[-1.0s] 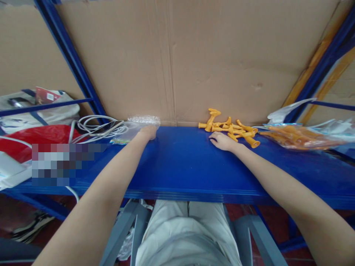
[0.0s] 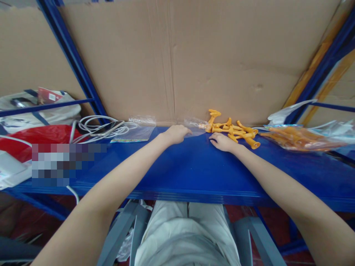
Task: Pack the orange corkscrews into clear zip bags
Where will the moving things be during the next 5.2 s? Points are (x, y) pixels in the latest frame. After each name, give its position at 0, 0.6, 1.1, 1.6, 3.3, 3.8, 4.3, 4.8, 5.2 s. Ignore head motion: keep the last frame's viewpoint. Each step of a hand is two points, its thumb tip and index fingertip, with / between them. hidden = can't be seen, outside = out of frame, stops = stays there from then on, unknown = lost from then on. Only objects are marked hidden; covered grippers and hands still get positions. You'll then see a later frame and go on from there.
clear zip bag: (187, 128) (189, 136) (189, 134) (189, 131) (191, 132) (185, 132) stops
orange corkscrew: (250, 140) (250, 140) (250, 140) (250, 140) hidden (249, 138) (232, 131) (224, 135) (217, 138)
left hand: (181, 136)/(191, 134) (183, 143)/(196, 144) (183, 139)/(191, 136) (173, 132)/(184, 126) (180, 139)/(183, 139) (177, 139)/(180, 137) stops
right hand: (211, 140)/(207, 140) (211, 137)/(207, 122) (211, 134)/(206, 132) (210, 132)/(207, 132) unknown

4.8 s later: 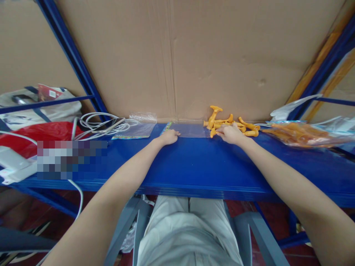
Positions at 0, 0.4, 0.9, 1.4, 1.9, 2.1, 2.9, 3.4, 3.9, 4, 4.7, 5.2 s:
clear zip bag: (187, 130) (187, 130) (187, 130) (185, 129) (182, 128) (182, 129) (181, 130) (182, 132) (180, 132) (180, 132) (177, 132) (174, 131)
orange corkscrew: (225, 132) (218, 135) (218, 133) (210, 135) (209, 137) (211, 138) (210, 133) (201, 134) (186, 134) (183, 134) (177, 133) (171, 133)
left hand: (174, 137)/(181, 135) (176, 137)/(181, 136) (176, 137)/(181, 136) (176, 135)/(180, 136) (193, 137)/(200, 135) (195, 138)/(198, 138) (204, 136)/(197, 136) (197, 123)/(193, 127) (164, 127)/(161, 130) (163, 127)/(160, 130) (161, 134)/(164, 133) (156, 131)/(161, 128)

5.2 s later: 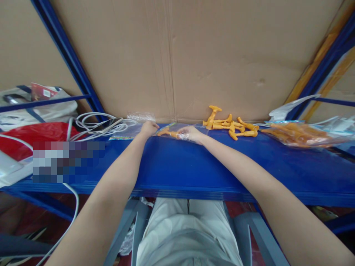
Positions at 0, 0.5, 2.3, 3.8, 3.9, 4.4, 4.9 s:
clear zip bag: (173, 132) (175, 133) (183, 134) (187, 138) (187, 138) stops
orange corkscrew: (169, 133) (173, 134) (172, 135) (178, 138) stops
orange corkscrew: (244, 134) (244, 134) (241, 133) (196, 136) (193, 135) (186, 131) (185, 131)
left hand: (154, 131)/(159, 128) (170, 131)/(175, 130) (168, 130)/(170, 131) (173, 135)/(175, 132) stops
right hand: (176, 137)/(176, 135) (177, 138)/(174, 135) (248, 136)/(248, 133) (199, 138)/(196, 135) (197, 138)/(193, 134) (187, 132)/(188, 134) (189, 135)/(189, 130)

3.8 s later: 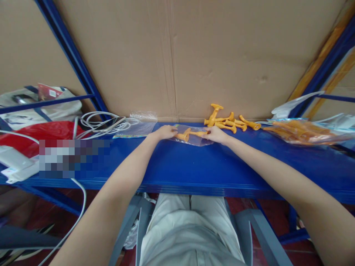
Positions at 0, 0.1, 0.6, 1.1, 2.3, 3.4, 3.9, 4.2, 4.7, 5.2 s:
orange corkscrew: (198, 134) (195, 133) (187, 129) (186, 129) (184, 128) (181, 127) stops
right hand: (200, 136)/(197, 133) (198, 136)/(194, 132) (189, 131)/(190, 132) (191, 133)/(190, 128) (207, 127)/(204, 127) (233, 129)/(229, 127) (234, 132)/(230, 132) (233, 134)/(232, 136) (231, 134)/(229, 135) (226, 129)/(225, 128)

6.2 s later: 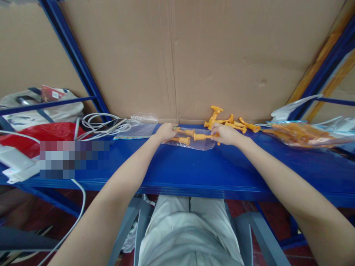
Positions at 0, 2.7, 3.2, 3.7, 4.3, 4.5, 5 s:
orange corkscrew: (206, 137) (204, 137) (198, 134) (194, 132) stops
right hand: (212, 137)/(211, 137) (209, 139)/(209, 141) (206, 136)/(203, 135) (202, 135)/(205, 131) (202, 131)/(205, 129) (202, 132)/(204, 129) (200, 134)/(200, 129)

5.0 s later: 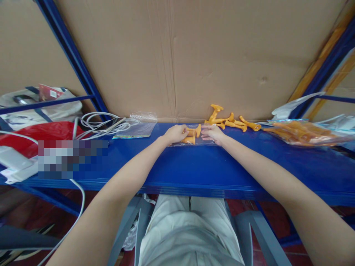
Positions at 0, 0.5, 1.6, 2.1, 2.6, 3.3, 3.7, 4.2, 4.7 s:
orange corkscrew: (184, 140) (181, 141) (180, 141) (180, 141) (177, 138) stops
orange corkscrew: (192, 131) (190, 132) (189, 131) (191, 132) (187, 130) stops
left hand: (186, 132)/(186, 133) (188, 135)/(186, 135) (186, 133)/(186, 133) (186, 133)/(186, 133) (182, 132)/(181, 131) (178, 130)/(177, 130) stops
right hand: (200, 133)/(200, 128) (194, 138)/(193, 138) (192, 137)/(190, 135) (198, 135)/(198, 132) (207, 124)/(204, 123) (221, 131)/(218, 130) (219, 130)/(218, 125) (212, 121)/(204, 119) (213, 124)/(211, 125)

